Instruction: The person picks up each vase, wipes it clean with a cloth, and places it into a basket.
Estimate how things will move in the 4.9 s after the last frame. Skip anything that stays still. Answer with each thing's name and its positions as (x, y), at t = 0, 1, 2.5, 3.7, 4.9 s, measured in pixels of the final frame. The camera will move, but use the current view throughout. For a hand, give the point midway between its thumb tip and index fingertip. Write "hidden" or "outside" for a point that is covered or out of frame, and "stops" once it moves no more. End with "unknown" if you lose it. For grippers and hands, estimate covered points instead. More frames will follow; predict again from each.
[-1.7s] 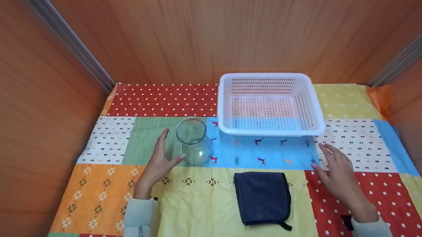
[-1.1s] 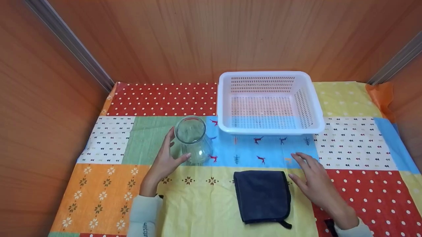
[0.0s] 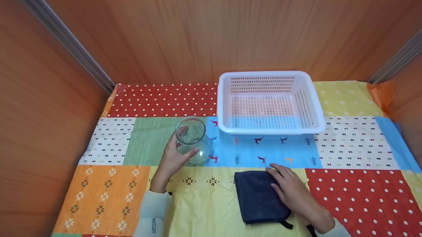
clear glass vase: (194, 142) (194, 141) (212, 151) (228, 157) (242, 161)
dark navy cloth: (262, 197) (264, 198) (268, 200) (268, 204) (273, 175)
left hand: (189, 138) (189, 137) (208, 148) (225, 153) (238, 160)
right hand: (265, 177) (268, 181) (262, 191) (267, 184) (277, 171)

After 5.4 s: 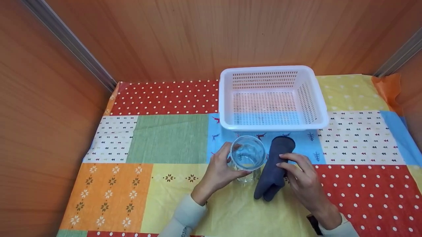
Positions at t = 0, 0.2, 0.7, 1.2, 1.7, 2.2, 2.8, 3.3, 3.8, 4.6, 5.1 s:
dark navy cloth: (274, 169) (272, 167) (271, 167) (269, 167) (269, 167) (268, 166) (266, 166) (267, 166) (266, 166) (264, 163) (261, 161)
right hand: (277, 167) (276, 165) (271, 164) (269, 162) (273, 158) (267, 161) (264, 160) (264, 159) (264, 159) (260, 156) (257, 153)

